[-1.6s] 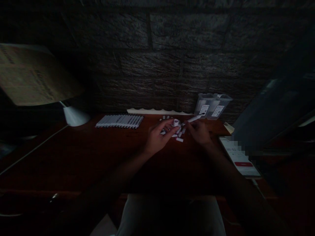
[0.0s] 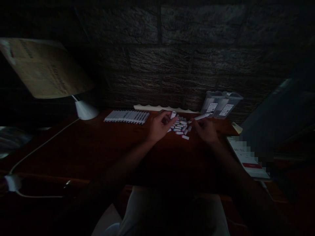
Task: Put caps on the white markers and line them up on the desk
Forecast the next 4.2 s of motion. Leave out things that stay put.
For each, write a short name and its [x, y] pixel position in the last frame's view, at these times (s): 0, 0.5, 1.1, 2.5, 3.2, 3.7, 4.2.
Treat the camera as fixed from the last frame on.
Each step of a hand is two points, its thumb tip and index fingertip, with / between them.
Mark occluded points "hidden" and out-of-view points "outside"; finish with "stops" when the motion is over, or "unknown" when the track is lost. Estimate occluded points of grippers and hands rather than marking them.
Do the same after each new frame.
white marker cap: [173, 115] [172, 124] hidden hidden hidden hidden hidden
left hand: [176, 119]/[173, 118] [173, 127]/[172, 125] [173, 130]/[174, 128] [184, 131]/[181, 125] [184, 132]/[180, 126] stops

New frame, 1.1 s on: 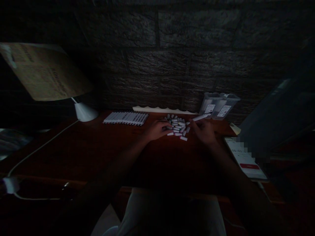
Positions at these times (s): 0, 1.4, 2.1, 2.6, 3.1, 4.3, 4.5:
left hand: [173, 131]/[173, 129] [182, 132]/[180, 126] [183, 133]/[178, 127] [182, 132]/[178, 127] [181, 134]/[178, 129] [171, 132]/[172, 130] [173, 128]/[174, 126]

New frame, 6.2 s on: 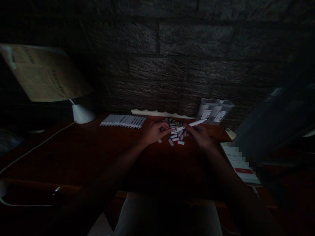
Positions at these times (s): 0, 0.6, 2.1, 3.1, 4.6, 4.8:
white marker: [197, 123] [197, 123] [177, 127] [159, 127] [159, 125] [164, 124]
left hand: [172, 132]/[169, 131] [163, 140]/[158, 137] [173, 129]/[172, 125] [164, 124]/[156, 127] [163, 120]/[159, 125] [163, 117]/[162, 123]
right hand: [184, 125]/[184, 131] [184, 125]/[185, 131] [173, 137]/[172, 135] [173, 134]/[169, 132] [188, 129]/[185, 128] [179, 130]/[178, 128]

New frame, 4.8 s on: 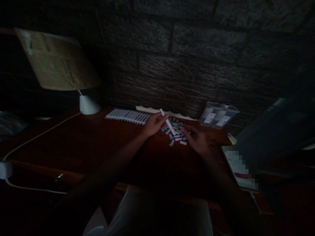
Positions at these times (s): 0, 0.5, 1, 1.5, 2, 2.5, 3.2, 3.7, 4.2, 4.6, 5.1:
white marker: [168, 123] [169, 122] [160, 121] [161, 123] [164, 125] [162, 125] [160, 123] [162, 125] stops
white marker cap with pink end: hidden [176, 132] [198, 157] [198, 157] [198, 157] [205, 168] [183, 127] hidden hidden hidden hidden
left hand: [169, 115]/[167, 121] [166, 110]/[164, 122] [160, 108]/[156, 118] [164, 114]/[159, 121] [167, 119]/[162, 125] [166, 119]/[161, 125] [164, 118]/[159, 123] [166, 119]/[161, 124] stops
right hand: [182, 130]/[182, 128] [175, 131]/[173, 132] [184, 130]/[181, 128] [188, 131]/[186, 129] [194, 128]/[193, 129] [197, 156]/[194, 148] [186, 132]/[186, 133] [186, 132]/[183, 132] [190, 128]/[188, 129] [183, 127]/[184, 124] [182, 126]/[180, 124]

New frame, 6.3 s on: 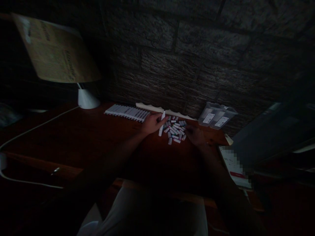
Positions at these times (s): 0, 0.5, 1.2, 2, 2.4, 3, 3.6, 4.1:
right hand: [185, 131]/[183, 129] [184, 131]/[182, 130] [177, 133]/[174, 132] [177, 132]/[175, 133] [182, 128]/[180, 128] [188, 130]/[187, 129] [186, 129]/[184, 130] [188, 128]/[186, 127]

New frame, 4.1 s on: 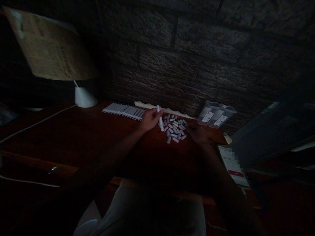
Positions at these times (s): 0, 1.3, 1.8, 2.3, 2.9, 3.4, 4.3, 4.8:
right hand: [188, 127]/[186, 126] [187, 130]/[185, 127] [188, 127]/[186, 126] [185, 129]/[183, 127] [182, 129]/[183, 123] [176, 126]/[174, 122] [180, 129]/[179, 127] [189, 125]/[189, 130]

